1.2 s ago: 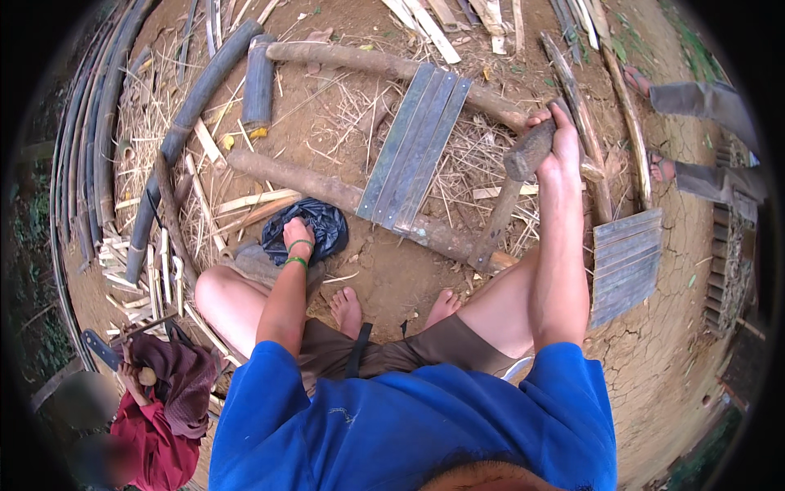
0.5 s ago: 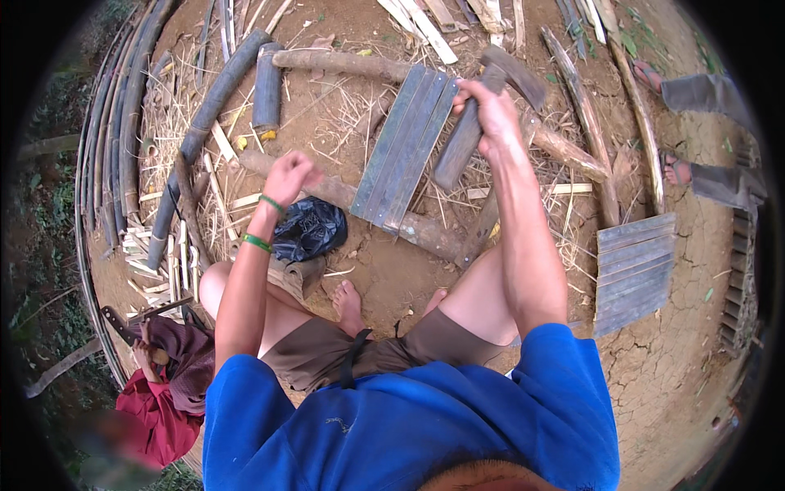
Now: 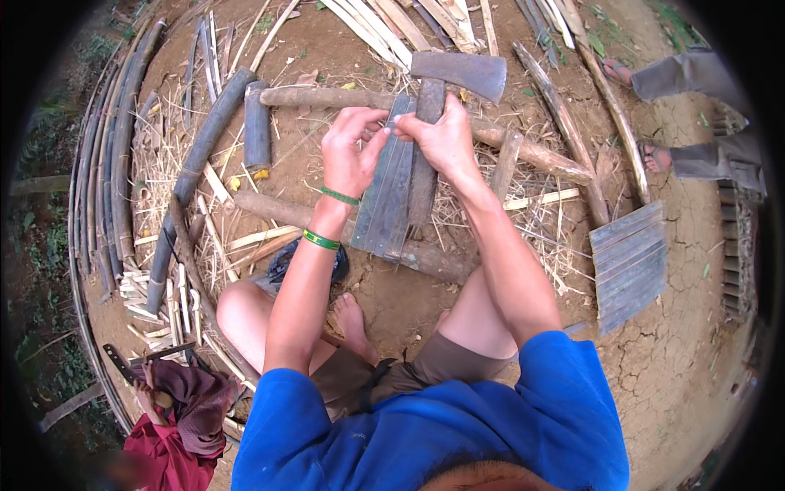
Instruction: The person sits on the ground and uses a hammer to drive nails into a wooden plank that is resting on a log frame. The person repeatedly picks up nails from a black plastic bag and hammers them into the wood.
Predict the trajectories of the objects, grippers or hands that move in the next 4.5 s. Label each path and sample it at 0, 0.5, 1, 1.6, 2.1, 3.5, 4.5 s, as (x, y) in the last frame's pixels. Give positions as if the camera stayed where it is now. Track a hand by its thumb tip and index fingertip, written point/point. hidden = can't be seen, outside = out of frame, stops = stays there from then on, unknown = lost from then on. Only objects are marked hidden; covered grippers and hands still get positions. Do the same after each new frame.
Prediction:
axe with wooden handle: (432, 108) (444, 111) (453, 119) (494, 130) (483, 128) (432, 93) (436, 94)
small metal nail: (388, 126) (410, 128) (410, 118) (409, 102) (412, 104) (418, 105) (419, 107)
left hand: (387, 130)/(387, 121) (406, 138)/(406, 123) (403, 123)/(406, 113) (410, 102)/(405, 98) (412, 104)/(409, 100) (417, 109)/(416, 105) (421, 120)/(418, 106)
right hand: (398, 117)/(414, 102) (417, 127)/(434, 113) (423, 129)/(436, 124) (459, 131)/(475, 132) (451, 130)/(465, 129) (421, 107)/(434, 93) (428, 110)/(445, 107)

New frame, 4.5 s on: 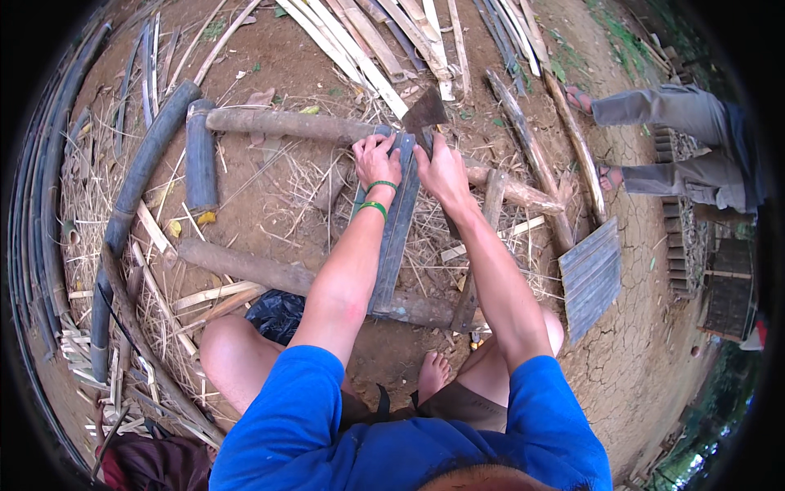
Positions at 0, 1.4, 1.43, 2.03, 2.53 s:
left hand: (397, 153)/(395, 137) (387, 190)/(354, 178) (386, 191)/(353, 178) (390, 189)/(358, 178) (383, 191)/(351, 181)
right hand: (419, 147)/(434, 143) (418, 139)/(430, 127) (416, 136)/(427, 123) (423, 151)/(436, 143) (411, 150)/(422, 143)

